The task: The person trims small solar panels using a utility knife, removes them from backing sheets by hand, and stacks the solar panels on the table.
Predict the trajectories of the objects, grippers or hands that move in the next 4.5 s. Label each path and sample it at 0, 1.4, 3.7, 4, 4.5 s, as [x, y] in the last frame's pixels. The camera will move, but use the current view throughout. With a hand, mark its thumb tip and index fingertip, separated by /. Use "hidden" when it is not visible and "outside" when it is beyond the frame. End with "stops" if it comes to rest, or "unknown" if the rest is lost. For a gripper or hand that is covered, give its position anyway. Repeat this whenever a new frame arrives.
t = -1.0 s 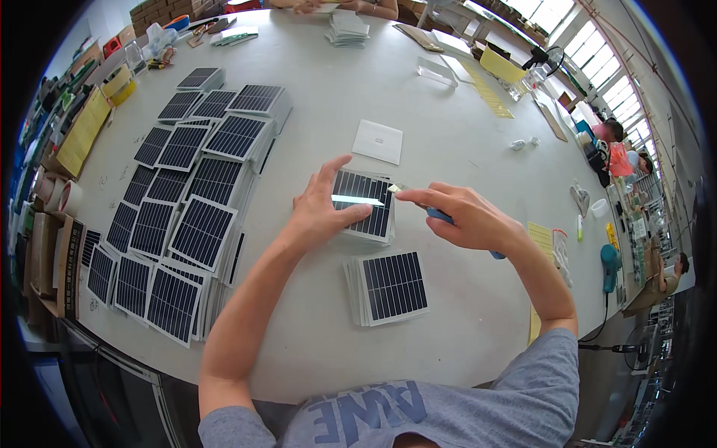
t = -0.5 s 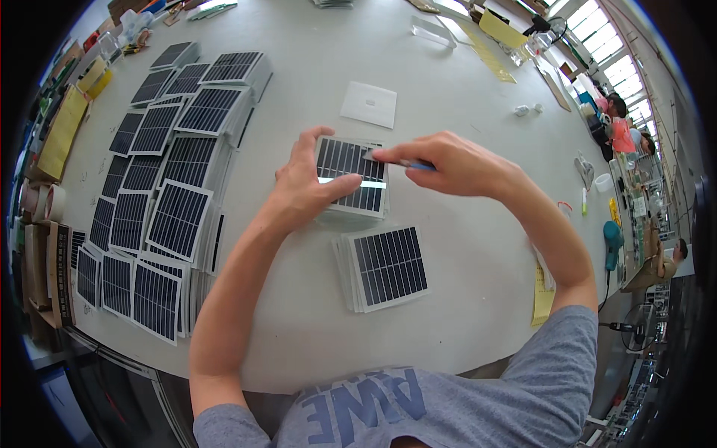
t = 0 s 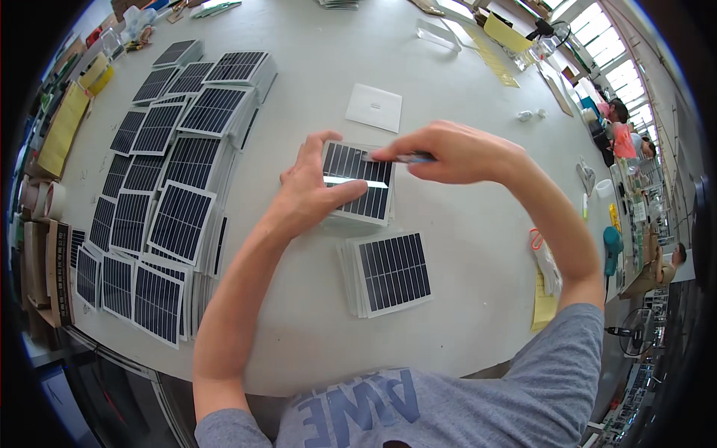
blue utility knife: [423, 158] [482, 168] stops
small solar panel: [357, 181] [371, 179] [380, 122] [380, 122] hidden
small solar panel: hidden hidden [355, 169] [382, 94] [378, 107]
small solar panel: hidden hidden hidden [348, 178] [353, 164]
left hand: [359, 188]/[332, 140] [346, 130]/[333, 130] [322, 138]/[317, 128] [335, 193]/[314, 134] [344, 196]/[324, 127]
right hand: [416, 167]/[377, 160] [372, 123]/[374, 134] [375, 138]/[374, 134] [416, 97]/[410, 96] [376, 132]/[372, 135]

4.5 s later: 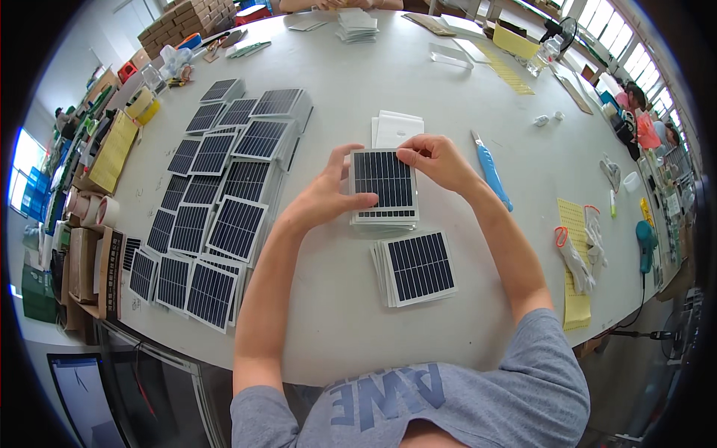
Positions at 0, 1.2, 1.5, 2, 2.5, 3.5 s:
small solar panel: [383, 179] [399, 135] hidden hidden hidden hidden
small solar panel: hidden [384, 186] [389, 166] [398, 135] hidden hidden
small solar panel: hidden hidden [384, 207] [383, 185] [399, 137] hidden
small solar panel: hidden hidden hidden hidden [379, 191] [399, 131]
right hand: [401, 150]/[398, 153] [418, 141]/[417, 138] [408, 139]/[405, 143] [409, 146]/[407, 150] [421, 142]/[420, 137] [406, 150]/[401, 152]

